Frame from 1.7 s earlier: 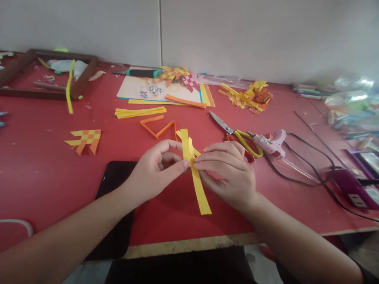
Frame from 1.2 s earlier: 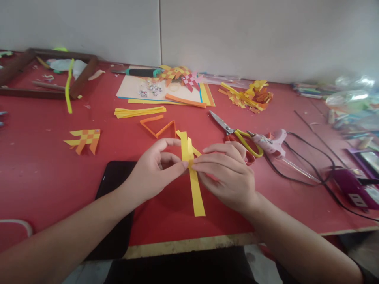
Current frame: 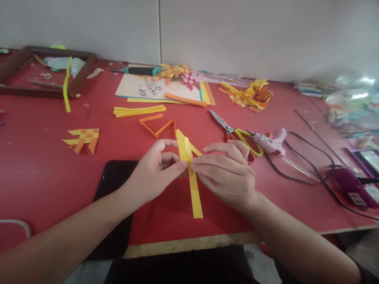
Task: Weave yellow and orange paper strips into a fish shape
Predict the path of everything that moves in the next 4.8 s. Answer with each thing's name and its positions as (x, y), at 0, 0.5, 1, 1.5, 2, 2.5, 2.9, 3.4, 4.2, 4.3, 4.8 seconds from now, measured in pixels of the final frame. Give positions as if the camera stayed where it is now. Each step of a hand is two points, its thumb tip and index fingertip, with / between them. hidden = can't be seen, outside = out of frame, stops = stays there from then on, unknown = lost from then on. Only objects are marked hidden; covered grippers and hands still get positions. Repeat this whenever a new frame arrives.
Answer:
joined orange and yellow paper strips: (185, 159) (184, 160) (184, 157) (181, 151) (180, 158) (180, 161) (190, 166) (188, 175) (187, 173) (187, 173) (187, 169)
folded yellow paper strip: (194, 183) (191, 182) (190, 169) (191, 171) (189, 176) (189, 173) (205, 160) (197, 168) (197, 163) (197, 163) (191, 174)
left hand: (189, 159)/(178, 148) (190, 163)/(178, 150) (185, 157)/(171, 136) (182, 155)/(166, 125) (185, 159)/(166, 124) (185, 165)/(173, 130) (183, 155)/(185, 157) (193, 176)/(191, 181) (191, 173)/(185, 180) (191, 173)/(185, 181) (191, 168)/(184, 177)
right hand: (197, 164)/(193, 170) (196, 166)/(193, 172) (202, 164)/(209, 157) (191, 169)/(191, 168) (193, 166)/(191, 167) (195, 169)/(191, 171) (201, 168)/(206, 169) (196, 175)/(206, 178) (195, 170)/(200, 169) (195, 169)/(200, 168) (196, 166)/(199, 169)

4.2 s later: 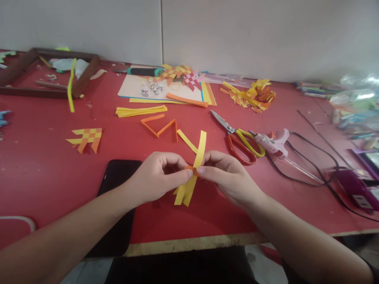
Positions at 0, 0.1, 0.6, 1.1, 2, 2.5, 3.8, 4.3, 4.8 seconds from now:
joined orange and yellow paper strips: (188, 173) (188, 173) (188, 169) (190, 166) (195, 170) (191, 161) (180, 147) (183, 150) (183, 151)
folded yellow paper strip: (198, 163) (198, 163) (192, 173) (194, 171) (200, 155) (197, 156) (186, 167) stops
pink hot glue gun: (272, 144) (272, 144) (272, 144) (272, 144) (272, 144) (272, 144) (283, 140) (256, 175) (244, 174)
left hand: (192, 173)/(186, 180) (192, 173)/(186, 181) (192, 168)/(185, 177) (193, 166)/(189, 174) (191, 171)/(199, 171) (189, 158)/(189, 149) (180, 149)/(172, 142) (182, 151)/(173, 146) (182, 151)/(173, 146)
right hand: (196, 170)/(201, 169) (196, 168)/(201, 168) (197, 166)/(200, 169) (196, 165)/(199, 167) (203, 170)/(200, 171) (204, 167)/(200, 173) (285, 141)/(284, 134) (242, 172)/(241, 164) (234, 175)/(234, 168)

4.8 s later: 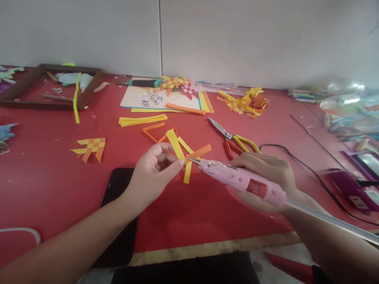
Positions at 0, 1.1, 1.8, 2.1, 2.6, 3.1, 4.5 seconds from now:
folded yellow paper strip: (188, 173) (188, 173) (188, 173) (188, 173) (188, 173) (188, 173) (216, 131)
pink hot glue gun: (242, 180) (240, 178) (242, 177) (243, 178) (250, 165) (270, 149) (270, 149)
right hand: (233, 180)/(233, 173) (234, 182)/(236, 175) (236, 181)/(240, 176) (240, 180)/(238, 175) (256, 165)/(252, 156) unknown

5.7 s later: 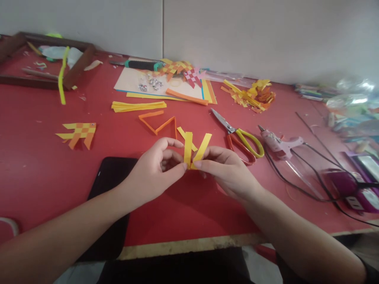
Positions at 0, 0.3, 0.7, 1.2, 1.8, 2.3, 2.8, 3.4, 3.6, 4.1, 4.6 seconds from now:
folded yellow paper strip: (202, 149) (201, 151) (200, 151) (199, 151) (200, 151) (199, 151) (199, 151) (198, 152) (190, 148) (191, 147) (192, 150)
right hand: (194, 163)/(195, 162) (192, 165)/(195, 164) (190, 165)/(195, 164) (188, 167)/(195, 166) (189, 166)/(195, 164) (189, 166)/(195, 165) (189, 165)/(194, 165) (190, 166)/(194, 166) (196, 157)/(194, 163) (190, 165)/(195, 171) (191, 165)/(195, 174)

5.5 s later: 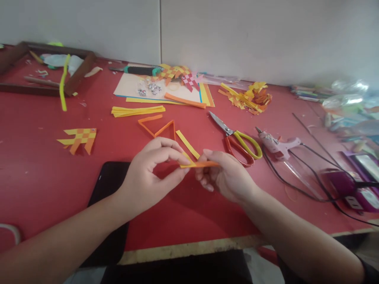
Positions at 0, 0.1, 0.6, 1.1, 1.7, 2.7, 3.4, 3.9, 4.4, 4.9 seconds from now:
joined orange and yellow paper strips: (195, 165) (188, 158) (189, 164) (188, 163) (190, 164) (187, 160) (184, 161) (187, 163) stops
folded yellow paper strip: (192, 170) (192, 172) (193, 183) (192, 182) (192, 184) (192, 178) hidden hidden hidden (198, 153)
left hand: (185, 166)/(187, 165) (185, 161)/(182, 159) (187, 158)/(184, 154) (193, 169)/(188, 156) (192, 163)/(190, 158) (186, 158)/(182, 154) (183, 157)/(183, 158) (190, 160)/(183, 163) (190, 161)/(183, 164) (189, 162)/(184, 160)
right hand: (203, 152)/(200, 170) (215, 146)/(205, 160) (197, 160)/(198, 166) (196, 159)/(198, 166) (195, 158)/(198, 167) (190, 165)/(194, 165) (195, 165)/(191, 164) (196, 163)/(192, 165) (202, 164)/(192, 163) (206, 158)/(200, 157)

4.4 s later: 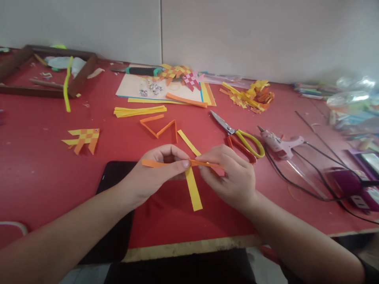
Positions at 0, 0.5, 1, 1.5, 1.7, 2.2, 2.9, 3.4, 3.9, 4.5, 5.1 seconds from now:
folded yellow paper strip: hidden (200, 152) (203, 145) (206, 144) stops
left hand: (192, 160)/(185, 163) (191, 161)/(186, 159) (189, 171)/(193, 172) (185, 165)/(189, 160) (188, 165)/(185, 144) (190, 159)/(180, 147) (190, 160)/(178, 149) (188, 159)/(175, 150) (189, 160)/(176, 150) (191, 160)/(177, 151) (194, 165)/(182, 152)
right hand: (204, 163)/(194, 162) (208, 157)/(202, 156) (205, 149)/(202, 148) (211, 164)/(200, 153) (196, 168)/(194, 163) (196, 161)/(199, 166) (193, 163)/(192, 166) (192, 163)/(196, 168) (192, 164)/(192, 167) (191, 166)/(200, 169) (196, 169)/(206, 161)

